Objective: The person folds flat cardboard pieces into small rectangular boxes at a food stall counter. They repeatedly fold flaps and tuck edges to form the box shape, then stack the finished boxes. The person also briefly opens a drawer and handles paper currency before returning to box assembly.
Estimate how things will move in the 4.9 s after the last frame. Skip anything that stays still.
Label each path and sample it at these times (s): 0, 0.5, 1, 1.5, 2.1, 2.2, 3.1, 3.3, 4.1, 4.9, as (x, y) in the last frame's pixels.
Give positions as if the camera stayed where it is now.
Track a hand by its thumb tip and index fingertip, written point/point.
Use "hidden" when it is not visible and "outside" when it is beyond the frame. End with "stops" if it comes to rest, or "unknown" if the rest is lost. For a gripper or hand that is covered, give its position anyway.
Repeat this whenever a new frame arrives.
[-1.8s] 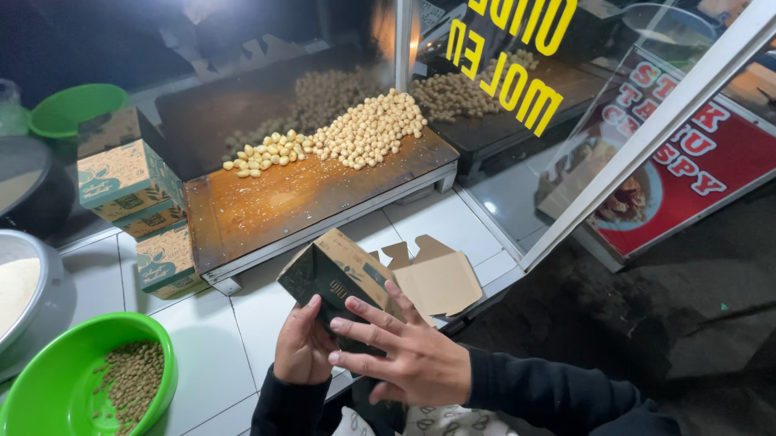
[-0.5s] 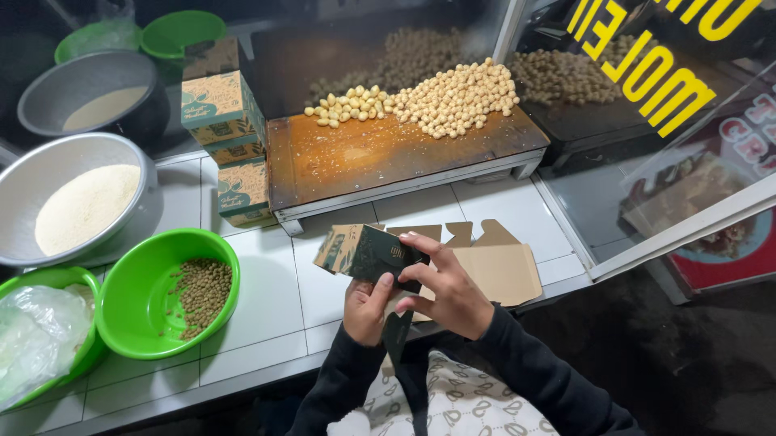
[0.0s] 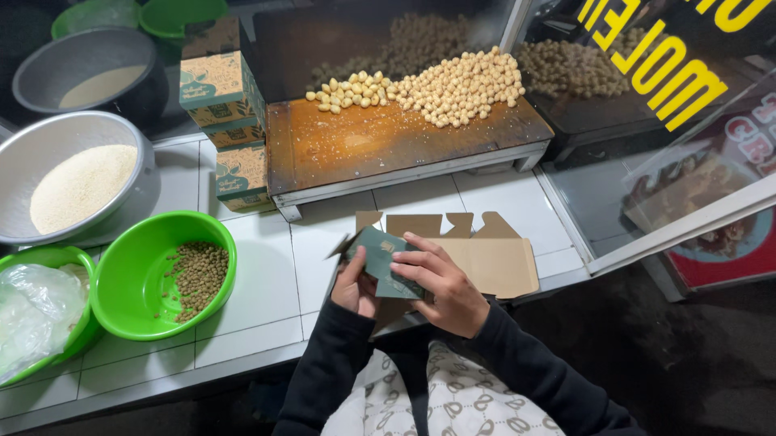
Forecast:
green and tan cardboard box: (386, 264) (376, 265) (417, 314) (400, 294) (400, 330) (400, 326) (380, 277) (377, 271) (305, 214) (225, 146)
green and tan cardboard box: (467, 260) (467, 260) (467, 260) (467, 260) (467, 260) (467, 260) (467, 260) (467, 260) (467, 260) (413, 263)
left hand: (366, 254)/(380, 239) (383, 264)/(397, 253) (414, 323)/(417, 301) (408, 333)/(413, 315) (353, 300)/(390, 280) (365, 307)/(389, 292) (358, 264)/(387, 257) (353, 262)/(373, 254) (296, 234)/(248, 235) (215, 144)/(194, 168)
right hand: (412, 292)/(394, 260) (409, 302)/(412, 242) (437, 319)/(433, 287) (436, 277)/(426, 243) (419, 305)/(400, 275) (429, 304)/(405, 269) (381, 316)/(404, 255) (377, 320)/(383, 265) (361, 297)/(372, 225) (417, 296)/(420, 288)

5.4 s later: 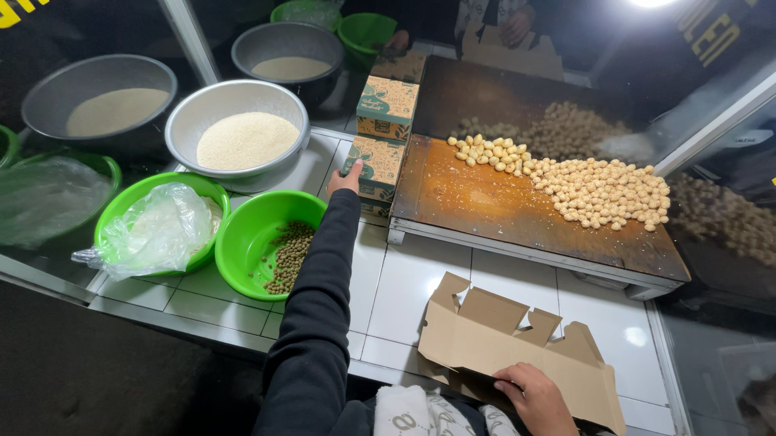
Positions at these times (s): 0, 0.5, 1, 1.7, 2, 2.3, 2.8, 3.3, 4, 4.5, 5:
green and tan cardboard box: (515, 354) (547, 316) (558, 345) (559, 381) (566, 400) (570, 333) (580, 355) (554, 357) (528, 359) (577, 435) outside
left hand: (361, 162)/(342, 172) (412, 233)/(414, 214) (501, 379)/(509, 365) (557, 393)/(552, 384) (573, 398)/(569, 385) (564, 335)/(572, 329) (570, 341)/(586, 340) (570, 376)/(577, 371) (529, 345)/(542, 350) (528, 422)/(536, 398) outside/(527, 432)
right hand: (499, 384)/(501, 374) (631, 356)/(629, 351) (621, 337)/(664, 317) (572, 378)/(581, 355) (588, 395)/(586, 368) (580, 386)/(579, 373) (589, 424)/(615, 380) (646, 417)/(654, 353) (611, 432)/(621, 378) outside/(645, 415) outside

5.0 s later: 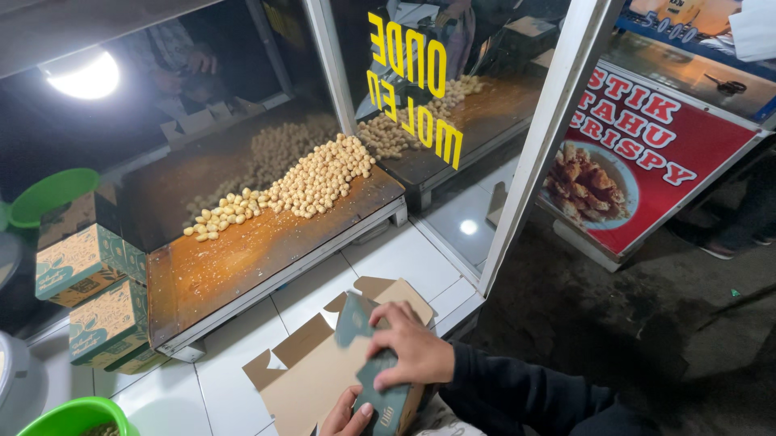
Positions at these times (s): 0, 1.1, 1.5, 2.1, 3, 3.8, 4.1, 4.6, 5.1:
green and tan cardboard box: (378, 369) (333, 372) (321, 366) (277, 423) outside outside outside outside hidden
green and tan cardboard box: (315, 369) (315, 369) (315, 369) (315, 369) (315, 369) (315, 369) (315, 369) (315, 369) (267, 358)
left hand: (369, 408)/(374, 392) (363, 409)/(352, 388) (258, 416)/(287, 366) (299, 397)/(301, 363) (229, 424)/(245, 397) outside outside outside (206, 435)/(186, 434)
right hand: (380, 401)/(374, 371) (369, 339)/(358, 320) (355, 334)/(345, 307) (325, 336)/(314, 346) (274, 430)/(255, 404) (35, 304)/outside (37, 265)/outside (30, 268)/outside (295, 420)/(279, 402)

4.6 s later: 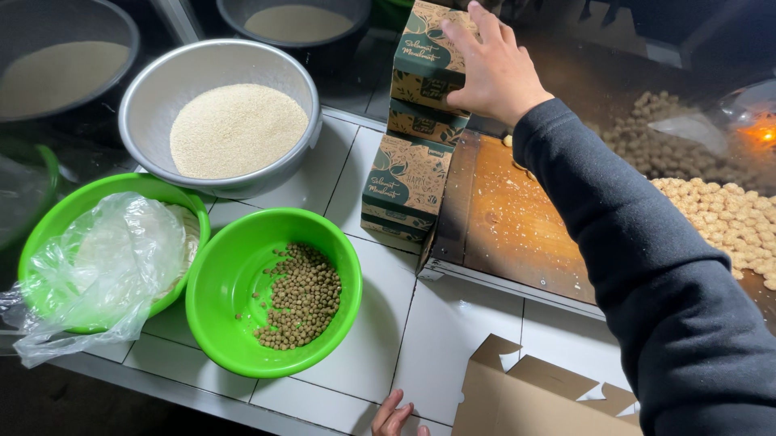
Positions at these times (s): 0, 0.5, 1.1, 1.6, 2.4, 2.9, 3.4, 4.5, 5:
green and tan cardboard box: (434, 58) hidden hidden (553, 161) stops
green and tan cardboard box: (540, 400) (549, 429) (540, 402) (568, 353) outside outside outside (545, 423) (521, 415)
left hand: (417, 419)/(401, 405) (426, 420)/(411, 397) (451, 425)/(441, 399) (470, 426)/(466, 405) outside outside outside outside outside
right hand: (447, 100)/(446, 19) outside outside outside outside outside outside outside outside

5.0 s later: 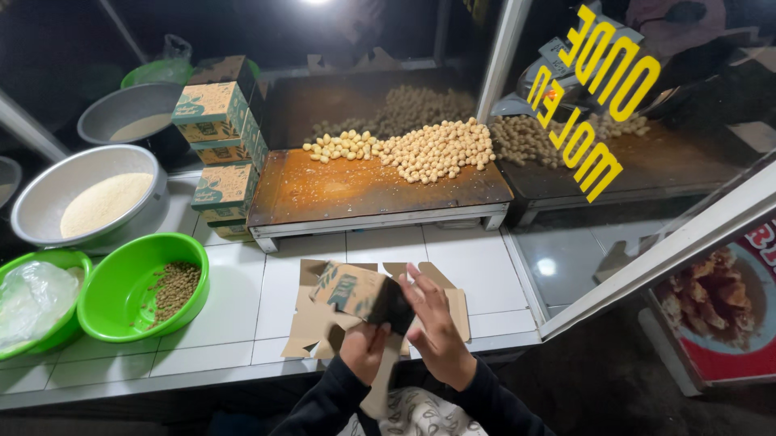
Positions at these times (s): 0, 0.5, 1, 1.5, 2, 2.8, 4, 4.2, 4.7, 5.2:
green and tan cardboard box: (364, 303) (368, 302) (341, 315) (422, 368) (415, 364) (380, 377) (386, 323) (362, 314) (276, 255) (216, 158)
left hand: (388, 335)/(394, 327) (364, 300)/(376, 293) (369, 303)/(385, 307) (395, 386)/(402, 367) (404, 393)/(408, 374) (342, 344)/(385, 337) (364, 298)/(391, 296) (338, 293)/(353, 284) (257, 272)/(227, 262) (201, 163)/(190, 179)
right hand: (403, 334)/(405, 273) (393, 334)/(370, 307) (380, 327)/(381, 276) (436, 341)/(434, 333) (415, 406)/(409, 371) (400, 357)/(385, 323) (385, 358)/(411, 316) (383, 347)/(388, 305) (290, 321)/(309, 242) (340, 315)/(357, 284)

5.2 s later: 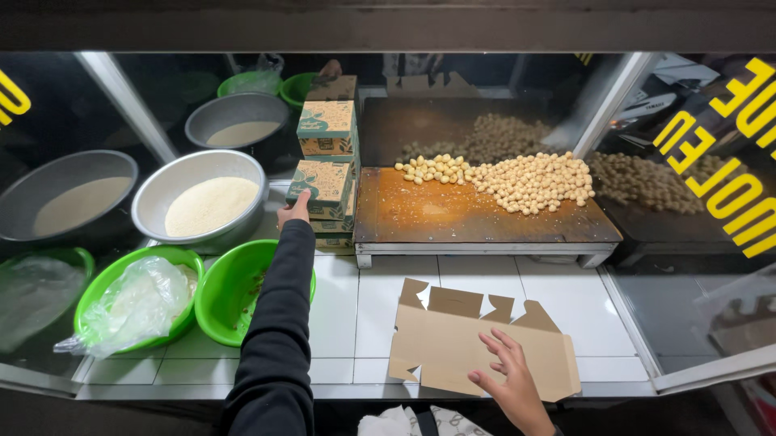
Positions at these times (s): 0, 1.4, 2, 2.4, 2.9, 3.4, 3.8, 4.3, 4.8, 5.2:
brown leather purse: hidden outside outside outside (625, 431) outside stops
greenish banknote: hidden hidden hidden (512, 435) (527, 424) (534, 425) (535, 425) (537, 415) (536, 417) (525, 420)
left hand: (309, 193)/(292, 207) outside/(514, 435) outside outside outside outside/(528, 429) outside/(529, 414) (534, 429)/(534, 415) outside/(547, 428) outside/(541, 434)
right hand: (472, 373)/(482, 337) outside outside outside outside outside outside outside (583, 435)/outside (583, 435)/(581, 433)

